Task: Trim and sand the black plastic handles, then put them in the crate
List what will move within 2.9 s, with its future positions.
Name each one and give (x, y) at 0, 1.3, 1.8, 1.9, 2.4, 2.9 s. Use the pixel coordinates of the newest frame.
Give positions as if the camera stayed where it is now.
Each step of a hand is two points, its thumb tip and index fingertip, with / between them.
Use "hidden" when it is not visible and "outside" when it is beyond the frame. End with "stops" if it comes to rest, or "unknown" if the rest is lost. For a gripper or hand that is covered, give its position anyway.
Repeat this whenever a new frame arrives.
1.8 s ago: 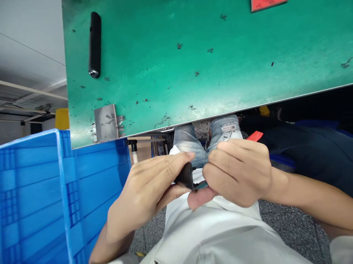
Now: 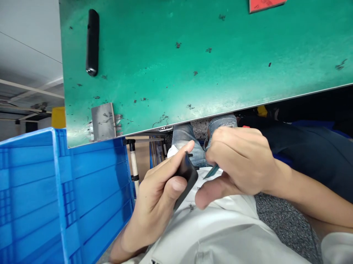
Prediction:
black plastic handle: (185, 181) (185, 188) (186, 188) stops
red-handled trimming knife: (212, 172) (211, 161) (204, 157) (203, 157) (204, 161) (208, 152)
left hand: (182, 183)/(191, 145) (180, 162)/(188, 137) unknown
right hand: (189, 200)/(212, 165) (184, 194)/(209, 156) (182, 176)/(214, 155) (183, 173)/(216, 157) (188, 167)/(219, 161) (189, 173)/(217, 147)

